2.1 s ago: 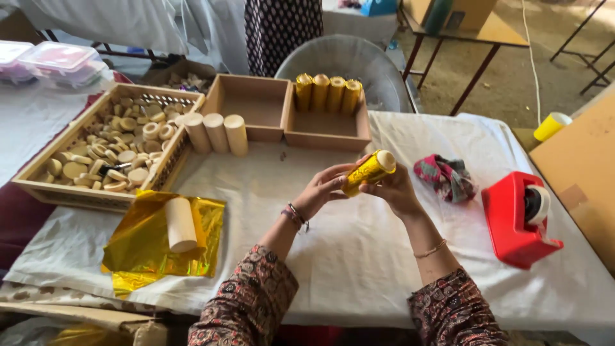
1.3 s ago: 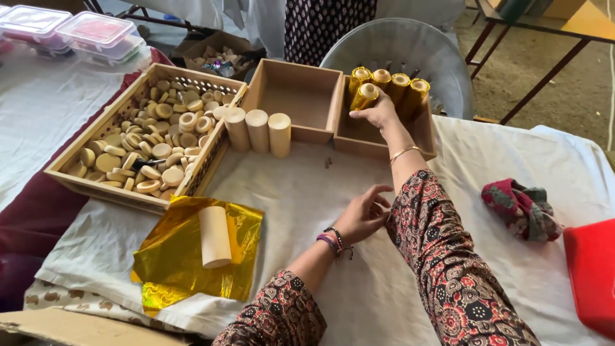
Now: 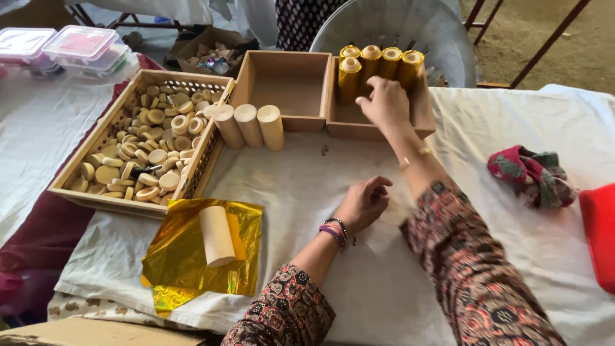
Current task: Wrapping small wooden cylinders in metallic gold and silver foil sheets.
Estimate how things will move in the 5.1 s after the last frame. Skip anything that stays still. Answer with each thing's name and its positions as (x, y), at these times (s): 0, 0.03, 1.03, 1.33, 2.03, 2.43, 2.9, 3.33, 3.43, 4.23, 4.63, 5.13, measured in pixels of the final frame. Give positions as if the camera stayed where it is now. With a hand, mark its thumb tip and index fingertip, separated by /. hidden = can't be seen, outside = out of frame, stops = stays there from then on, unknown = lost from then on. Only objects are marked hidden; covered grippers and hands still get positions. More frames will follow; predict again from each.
bare wooden cylinder: (217, 235) (217, 235) (217, 235) (213, 219) (180, 226) (176, 227) (192, 217) (202, 226) stops
gold and silver foil sheet: (204, 252) (204, 252) (204, 252) (204, 252) (214, 233) (217, 230) (240, 221) (327, 212) (362, 217) (418, 188) (419, 194) (414, 194)
left hand: (386, 198)/(389, 184) (386, 198)/(389, 184) (270, 214)/(267, 207) (230, 227)/(194, 214) (188, 229)/(161, 225) (190, 229)/(151, 231) (210, 225)/(171, 214) (279, 225)/(265, 206) (328, 218)/(322, 195) (397, 226)/(398, 225) (424, 220)/(417, 191) (393, 173)/(379, 169)
right hand: (360, 102)/(369, 87) (359, 103)/(368, 87) (422, 248)/(423, 218) (398, 251)/(398, 234) (228, 236)/(233, 229) (246, 205)/(245, 200) (289, 186)/(293, 190) (359, 195)/(356, 207) (373, 201)/(370, 208) (425, 182)/(444, 143) (438, 173)/(452, 150) (402, 227)/(401, 181)

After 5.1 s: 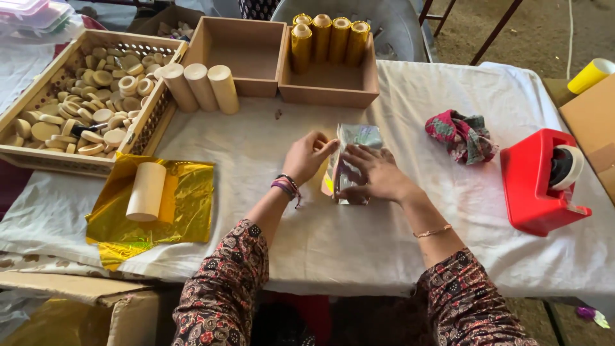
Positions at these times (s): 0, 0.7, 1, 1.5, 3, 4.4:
gold and silver foil sheet: (354, 161) (340, 161) (344, 185) (348, 163) (337, 164) (334, 164)
wooden cylinder: (224, 89) (224, 89) (224, 89) (224, 89) (224, 89) (306, 115)
left hand: (337, 144)/(325, 141) (318, 154)/(311, 122) (320, 156)/(339, 126) (355, 188)/(341, 174) (315, 202)/(316, 140) (298, 120)/(291, 98)
right hand: (344, 194)/(345, 152) (356, 163)/(355, 143) (359, 165)/(351, 155) (347, 174)/(354, 158) (364, 185)/(358, 161) (312, 208)/(313, 163)

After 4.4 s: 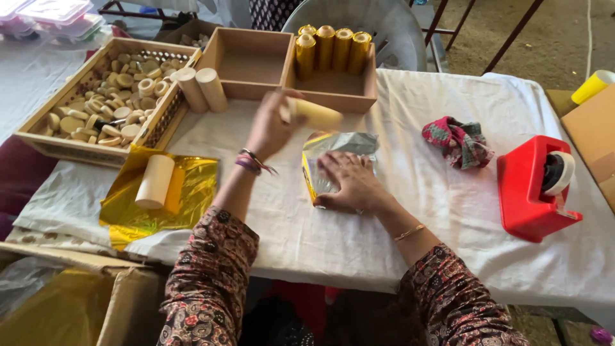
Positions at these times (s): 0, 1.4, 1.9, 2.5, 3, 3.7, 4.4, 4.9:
gold and silver foil sheet: (338, 161) (358, 153) (352, 139) (357, 145) (352, 139) (350, 146) (357, 145) (340, 148)
wooden cylinder: (313, 114) (346, 169) (342, 170) (345, 170) (341, 172) (341, 164) (341, 157) (338, 155)
left hand: (305, 119)/(299, 98) (338, 149)/(343, 145) (325, 153)/(326, 131) (321, 142)/(325, 128) (332, 154)/(333, 131) (334, 175)/(336, 163) (331, 194)/(338, 161) (330, 165)/(331, 143)
right hand: (315, 202)/(318, 161) (351, 180)/(346, 159) (343, 183)/(339, 158) (360, 184)/(351, 159) (356, 185)/(343, 159) (348, 174)/(350, 151) (349, 188)/(348, 179) (353, 164)/(352, 149)

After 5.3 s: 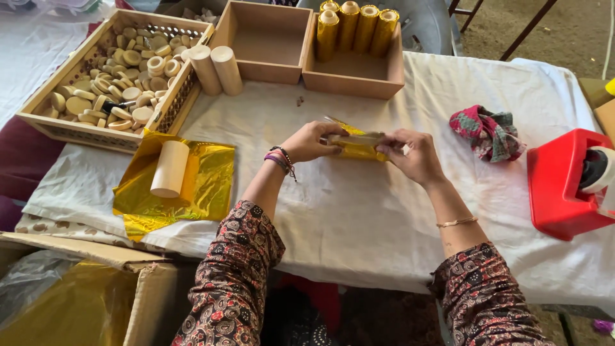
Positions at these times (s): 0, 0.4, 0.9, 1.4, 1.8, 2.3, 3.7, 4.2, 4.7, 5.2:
wooden cylinder: (357, 141) (358, 143) (352, 147) (356, 149) (354, 148) (353, 148) (344, 143) (350, 147) (345, 143) (346, 144)
left hand: (341, 150)/(348, 133) (337, 148)/(342, 134) (335, 152)/(341, 139) (335, 151)/(341, 139) (333, 149)/(337, 140) (331, 145)/(335, 137) (331, 139)/(334, 133) (332, 144)/(334, 137) stops
right hand: (379, 153)/(380, 140) (395, 167)/(390, 132) (358, 164)/(363, 143) (358, 158)/(360, 142) (358, 155)/(361, 140) (481, 143)/(484, 141) (580, 213)/outside (400, 199)/(399, 190) (348, 143)/(346, 143) (351, 142)/(347, 141)

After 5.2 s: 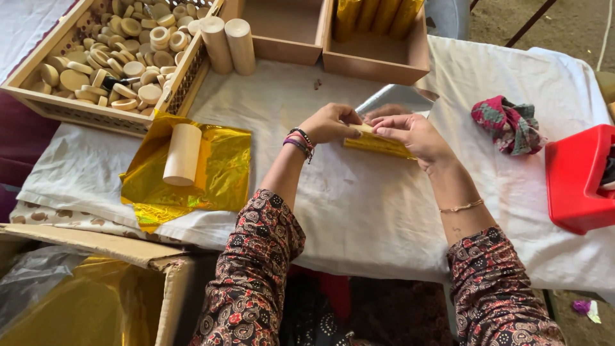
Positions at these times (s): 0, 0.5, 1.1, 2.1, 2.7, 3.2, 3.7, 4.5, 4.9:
gold and silver foil sheet: (384, 130) (378, 131) (376, 126) (364, 135) (369, 130) (374, 124) (365, 122) (381, 126) (383, 119)
wooden cylinder: (371, 135) (370, 136) (367, 135) (362, 133) (364, 132) (370, 134) (364, 134) (378, 126) (380, 120)
left hand: (357, 134)/(359, 125) (356, 135)/(358, 125) (352, 135)/(355, 126) (349, 132)/(350, 124) (350, 134)/(350, 124) (348, 131)/(349, 125) (348, 117)/(346, 117) (351, 135)/(355, 116) (349, 129)/(350, 86)
right hand: (379, 133)/(374, 132) (373, 134)/(374, 131) (370, 128)/(371, 127) (368, 132)/(367, 129) (367, 128)/(367, 125) (391, 113)/(395, 106) (367, 132)/(361, 121) (374, 131)/(367, 121) (375, 111)/(365, 106)

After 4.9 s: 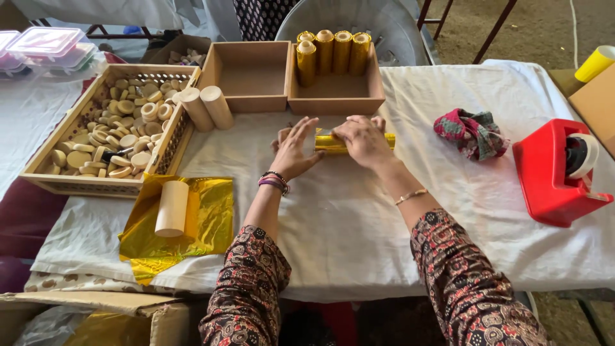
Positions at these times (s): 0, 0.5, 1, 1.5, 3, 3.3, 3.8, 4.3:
gold and silver foil sheet: (352, 142) (344, 136) (349, 147) (347, 132) (356, 114) (346, 121) (338, 146) (332, 151)
wooden cylinder: (350, 143) (342, 137) (347, 147) (344, 134) (351, 125) (347, 130) (342, 152) (337, 156)
left hand: (323, 156)/(315, 119) (324, 155)/(320, 132) (333, 162)/(326, 141) (335, 156)/(319, 144) (347, 152)/(344, 140) (332, 146)/(329, 129) (320, 150)/(305, 109) (313, 126)/(304, 124)
right hand: (343, 136)/(334, 133) (334, 151)/(329, 133) (341, 159)/(330, 141) (360, 116)/(362, 96) (355, 138)/(348, 127) (352, 142)/(346, 127) (348, 163)/(343, 148) (343, 169)/(339, 155)

